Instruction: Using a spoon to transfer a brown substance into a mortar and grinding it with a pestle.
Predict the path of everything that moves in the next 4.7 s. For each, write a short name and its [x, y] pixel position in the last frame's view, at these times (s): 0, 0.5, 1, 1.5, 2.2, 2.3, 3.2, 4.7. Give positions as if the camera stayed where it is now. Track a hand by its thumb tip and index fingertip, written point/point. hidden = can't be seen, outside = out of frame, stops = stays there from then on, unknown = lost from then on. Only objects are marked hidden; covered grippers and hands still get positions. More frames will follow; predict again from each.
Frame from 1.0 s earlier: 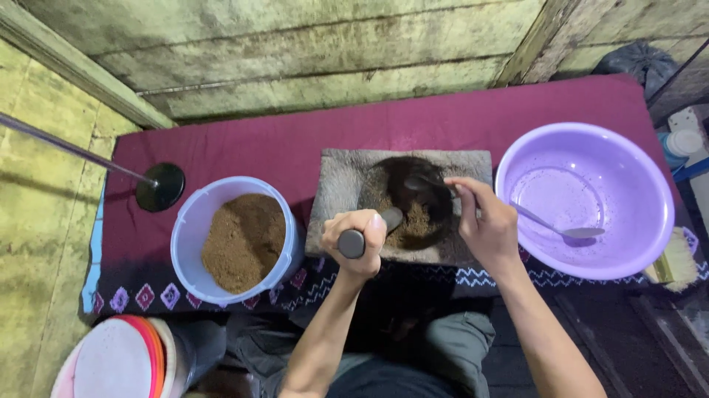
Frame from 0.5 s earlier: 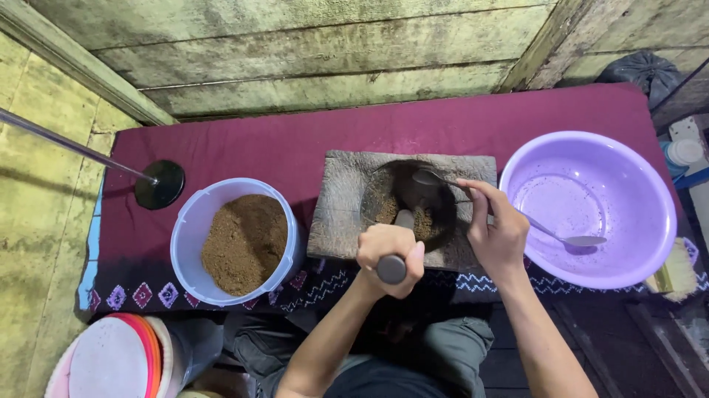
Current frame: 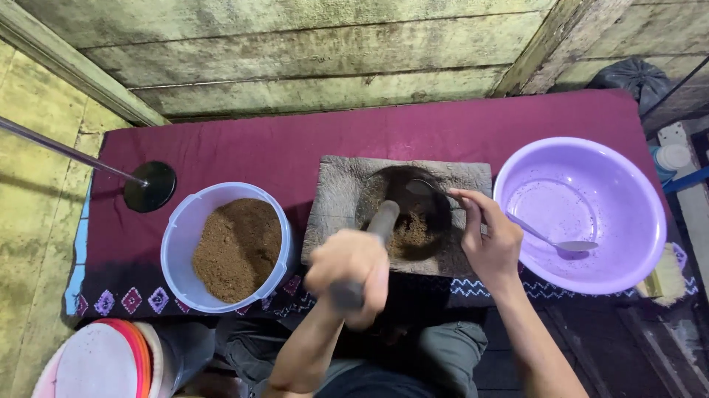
dark grey pestle: [370, 247] [358, 265] [388, 256] [387, 258] [391, 256] [397, 245] [388, 246] [396, 246]
left hand: [406, 244]/[387, 268] [360, 298]/[343, 329] [411, 265]/[394, 291] [418, 254]/[401, 280] [424, 253]/[405, 281] [427, 248]/[408, 273] [409, 242]/[396, 270] [439, 251]/[409, 268]

